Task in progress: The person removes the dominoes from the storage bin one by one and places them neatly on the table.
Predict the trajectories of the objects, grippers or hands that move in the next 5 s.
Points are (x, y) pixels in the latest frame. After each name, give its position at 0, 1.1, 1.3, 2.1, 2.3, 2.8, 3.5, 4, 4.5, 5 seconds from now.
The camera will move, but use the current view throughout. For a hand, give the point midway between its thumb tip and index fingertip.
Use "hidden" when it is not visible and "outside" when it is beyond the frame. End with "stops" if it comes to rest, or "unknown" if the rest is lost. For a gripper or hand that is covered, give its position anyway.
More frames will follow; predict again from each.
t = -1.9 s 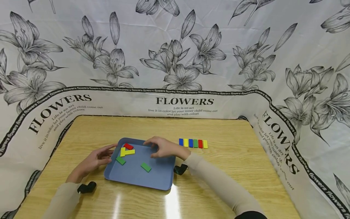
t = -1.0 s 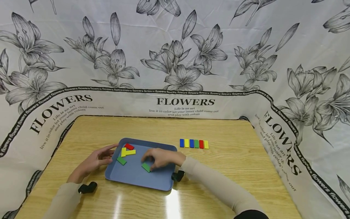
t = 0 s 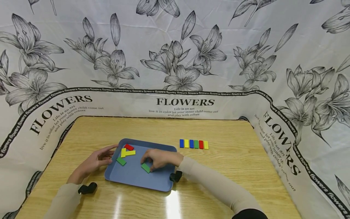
green domino: (146, 168) (147, 156) (153, 150) (201, 140) (207, 143) (211, 145) stops
right hand: (151, 167) (154, 156) (159, 149) (206, 140) (213, 142) (216, 144) (216, 145) (216, 145) (214, 140) (187, 138)

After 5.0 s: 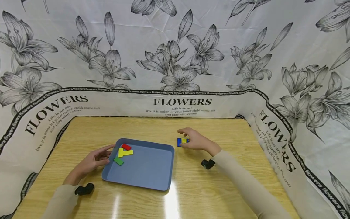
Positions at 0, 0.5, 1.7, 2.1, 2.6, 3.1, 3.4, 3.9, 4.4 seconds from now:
yellow domino: (128, 153) (128, 153) (128, 153) (129, 156) (129, 157) (128, 157) (128, 157) (130, 160) (138, 148)
red domino: (126, 147) (126, 147) (126, 147) (130, 150) (133, 151) stops
right hand: (184, 137) (156, 144) (135, 154) (137, 156) (134, 155) (134, 156) (133, 158) (135, 160) (142, 149)

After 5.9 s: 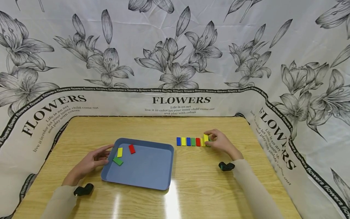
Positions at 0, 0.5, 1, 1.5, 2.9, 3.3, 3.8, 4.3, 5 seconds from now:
yellow domino: (206, 138) (213, 141) stops
right hand: (209, 138) (216, 141) (217, 141) (217, 142) (214, 134) (191, 131) (160, 137) (145, 146) (137, 152)

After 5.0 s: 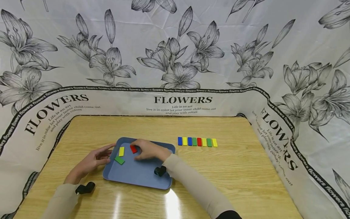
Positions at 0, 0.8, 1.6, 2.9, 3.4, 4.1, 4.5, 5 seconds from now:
red domino: (133, 149) (136, 153) (142, 147) (203, 135) (219, 140) (221, 143) stops
right hand: (138, 151) (140, 152) (147, 148) (207, 135) (222, 140) stops

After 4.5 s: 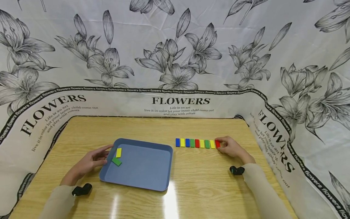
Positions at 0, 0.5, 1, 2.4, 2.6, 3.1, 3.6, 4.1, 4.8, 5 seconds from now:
right hand: (221, 144) (221, 143) (221, 143) (154, 138) (143, 145) (127, 157) (123, 159) (124, 156) (125, 152) (125, 152)

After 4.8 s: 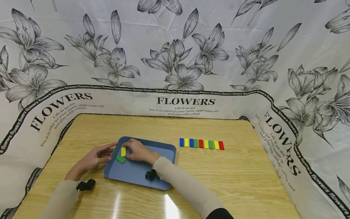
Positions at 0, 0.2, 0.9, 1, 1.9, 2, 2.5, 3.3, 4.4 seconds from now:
yellow domino: (124, 151) (123, 152) (124, 152) (124, 152) (149, 142) (157, 140) (198, 140) (226, 145) (226, 146)
right hand: (130, 151) (130, 151) (130, 151) (130, 151) (154, 142) (163, 139) (203, 141) (231, 145) (232, 145)

